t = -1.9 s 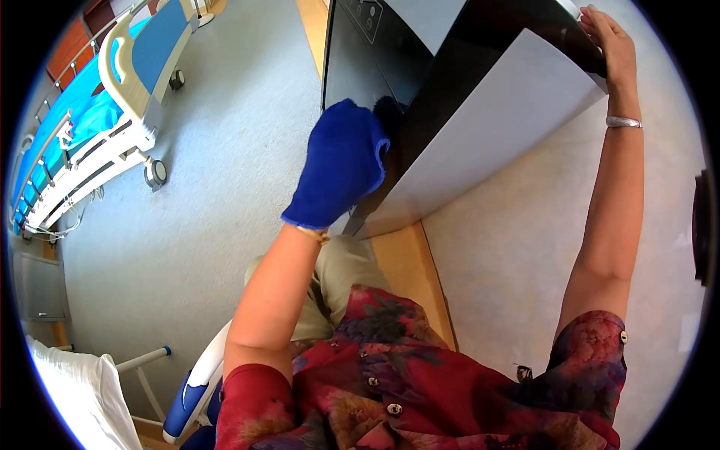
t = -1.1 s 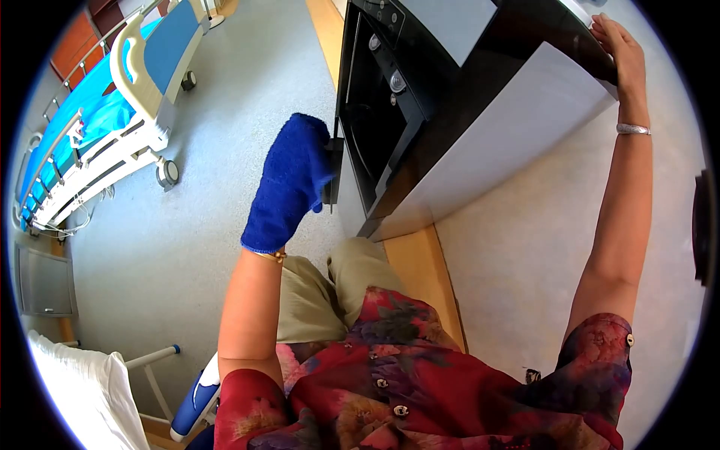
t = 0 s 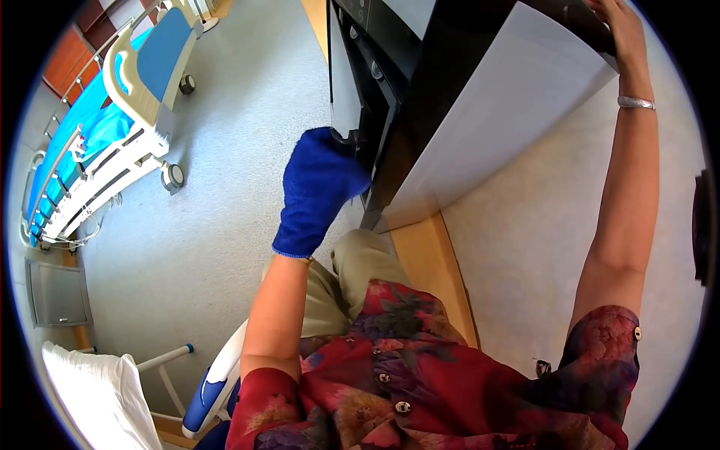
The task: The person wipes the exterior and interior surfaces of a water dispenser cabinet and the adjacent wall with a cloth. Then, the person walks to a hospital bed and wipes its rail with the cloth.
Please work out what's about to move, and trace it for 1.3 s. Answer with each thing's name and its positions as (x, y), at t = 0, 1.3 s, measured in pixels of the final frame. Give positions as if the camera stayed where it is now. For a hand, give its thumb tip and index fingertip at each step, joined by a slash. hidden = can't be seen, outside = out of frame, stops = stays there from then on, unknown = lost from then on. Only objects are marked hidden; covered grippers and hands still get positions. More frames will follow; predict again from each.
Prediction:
blue cleaning cloth: (318, 188) (354, 192)
black water dispenser cabinet door: (347, 84) (365, 83)
left hand: (350, 160)/(337, 149) (386, 156)/(377, 162)

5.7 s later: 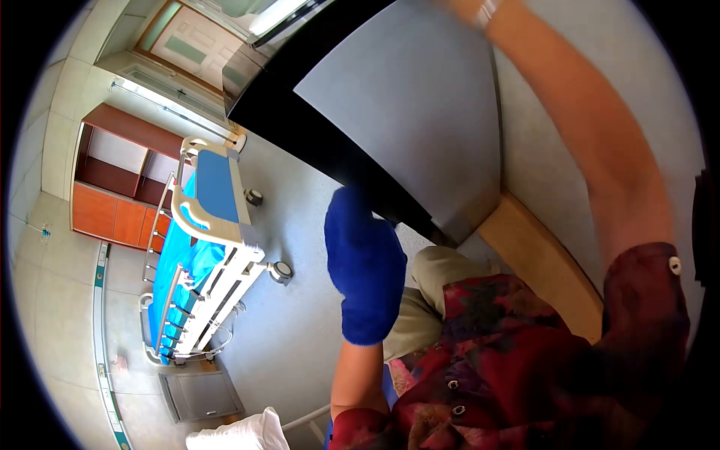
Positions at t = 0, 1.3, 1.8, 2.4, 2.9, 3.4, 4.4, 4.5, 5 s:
blue cleaning cloth: (364, 264) (387, 126) (454, 226) (392, 112) (444, 85) (451, 194) (483, 162) (479, 181) (474, 221)
left hand: (383, 231)/(372, 201) (351, 365)/(347, 363) (356, 363)/(352, 364) (356, 363)/(352, 368) (354, 364)/(351, 367) (354, 363)/(350, 366) (353, 362)/(352, 369) (353, 362)/(352, 367) (365, 369)/(350, 363)
right hand: outside (324, 118)/(327, 96) (414, 235)/(410, 224) (339, 122)/(323, 99) (413, 8)/outside (444, 172)/(437, 173) (492, 138)/(487, 137) (480, 156)/(477, 156) (460, 205)/(457, 208)

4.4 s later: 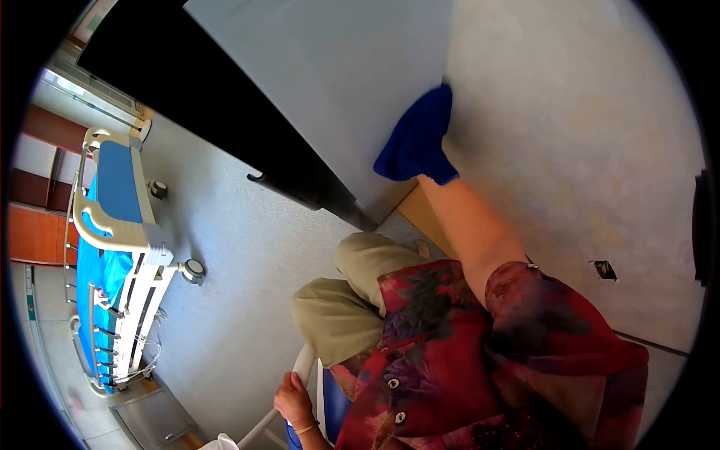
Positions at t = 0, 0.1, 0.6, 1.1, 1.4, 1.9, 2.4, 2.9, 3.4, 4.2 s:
blue cleaning cloth: (419, 137) (410, 157) (400, 199) (392, 190) (432, 91) (147, 24) outside outside outside outside
left hand: (294, 374)/(294, 379) (294, 373)/(294, 378) (308, 378)/(290, 374) (310, 379)/(289, 372) (308, 376)/(292, 378) stops
right hand: (431, 111)/(425, 109) (413, 130)/(408, 131) (383, 183)/(380, 186) (382, 149)/(379, 152) (398, 32)/(386, 35) (84, 77)/(85, 59) outside unknown

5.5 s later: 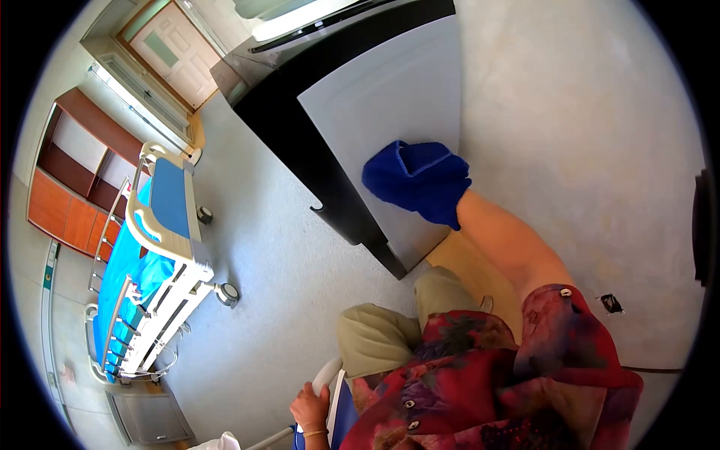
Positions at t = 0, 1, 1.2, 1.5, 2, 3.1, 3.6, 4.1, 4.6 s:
blue cleaning cloth: (419, 180) (576, 252) (576, 240) hidden hidden (547, 250) (613, 198) hidden hidden
left hand: (325, 388)/(311, 392) (337, 360)/(327, 352) stops
right hand: (385, 184)/(380, 163) (588, 249)/(593, 243) (615, 202)/(617, 200) unknown

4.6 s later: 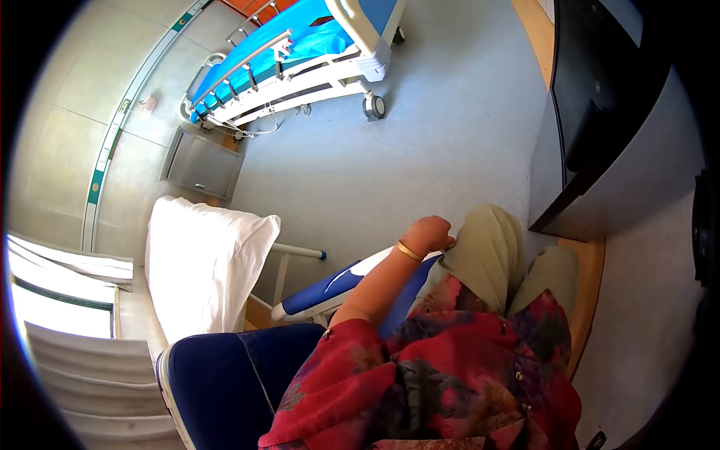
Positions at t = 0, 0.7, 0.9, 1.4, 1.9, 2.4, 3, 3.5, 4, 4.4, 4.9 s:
blue cleaning cloth: hidden hidden hidden hidden hidden (640, 357) outside (612, 357) hidden hidden (636, 331)

